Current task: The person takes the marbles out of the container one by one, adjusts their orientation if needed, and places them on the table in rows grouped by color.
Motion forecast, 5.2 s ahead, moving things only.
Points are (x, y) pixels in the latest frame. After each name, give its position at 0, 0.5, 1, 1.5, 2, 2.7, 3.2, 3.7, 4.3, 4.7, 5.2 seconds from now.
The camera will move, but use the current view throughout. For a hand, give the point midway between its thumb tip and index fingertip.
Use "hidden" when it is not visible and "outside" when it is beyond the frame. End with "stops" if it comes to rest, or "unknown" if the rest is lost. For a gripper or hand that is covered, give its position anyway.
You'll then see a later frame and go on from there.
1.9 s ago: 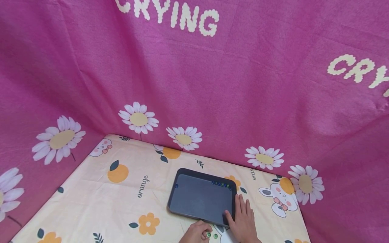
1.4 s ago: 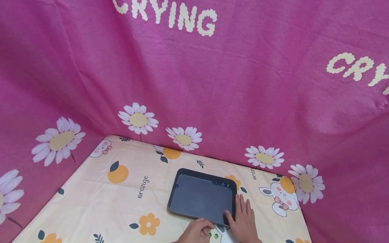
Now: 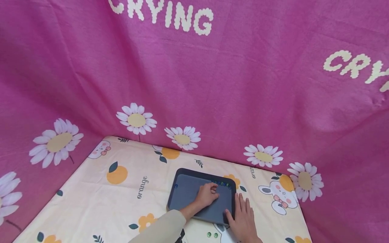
green glass marble: hidden hidden hidden hidden hidden (216, 183) (214, 188) (216, 202) (215, 217) (210, 225) (208, 232)
left hand: (220, 188) (219, 183) (219, 181) (219, 180) (219, 180) (218, 181) (216, 185) (219, 199) (218, 214) (213, 222) (211, 230)

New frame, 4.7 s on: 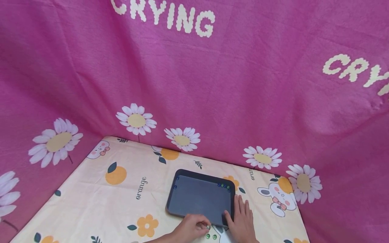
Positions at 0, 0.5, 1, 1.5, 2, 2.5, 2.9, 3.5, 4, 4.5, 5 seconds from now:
green glass marble: (209, 227) (207, 234) (204, 237) stops
left hand: (212, 224) (210, 231) (207, 235) (205, 233) (206, 233) (206, 233) (206, 233) (206, 233) (206, 234) (206, 233) (208, 230)

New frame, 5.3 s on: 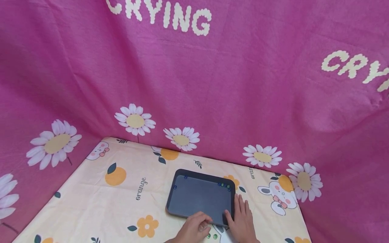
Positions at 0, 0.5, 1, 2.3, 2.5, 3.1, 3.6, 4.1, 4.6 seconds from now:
left hand: (214, 220) (225, 192) (224, 187) (225, 184) (225, 183) (226, 183) (225, 182) (224, 183) (225, 188)

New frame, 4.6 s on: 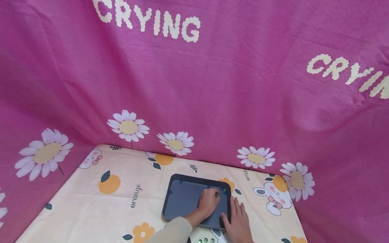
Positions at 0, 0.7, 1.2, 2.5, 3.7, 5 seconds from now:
green glass marble: (217, 194) (214, 203) (206, 225) (192, 239) stops
left hand: (221, 191) (216, 200) (209, 222) (196, 235) (197, 236) (197, 230)

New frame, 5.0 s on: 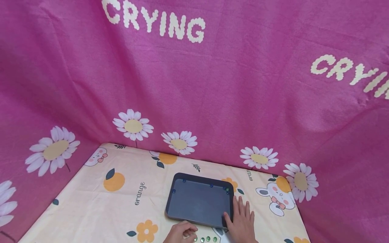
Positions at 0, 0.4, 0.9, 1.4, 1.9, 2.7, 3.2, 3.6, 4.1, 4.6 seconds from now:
left hand: (200, 228) (206, 220) (217, 206) (222, 196) (225, 193) (228, 187) stops

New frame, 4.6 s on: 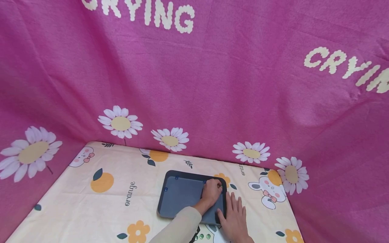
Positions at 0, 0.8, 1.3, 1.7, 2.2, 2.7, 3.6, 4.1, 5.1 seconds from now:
green glass marble: hidden (218, 189) (212, 194) (205, 200) (195, 216) (192, 229) (182, 236) stops
left hand: (223, 183) (220, 184) (214, 190) (208, 195) (199, 212) (196, 225) (188, 233) stops

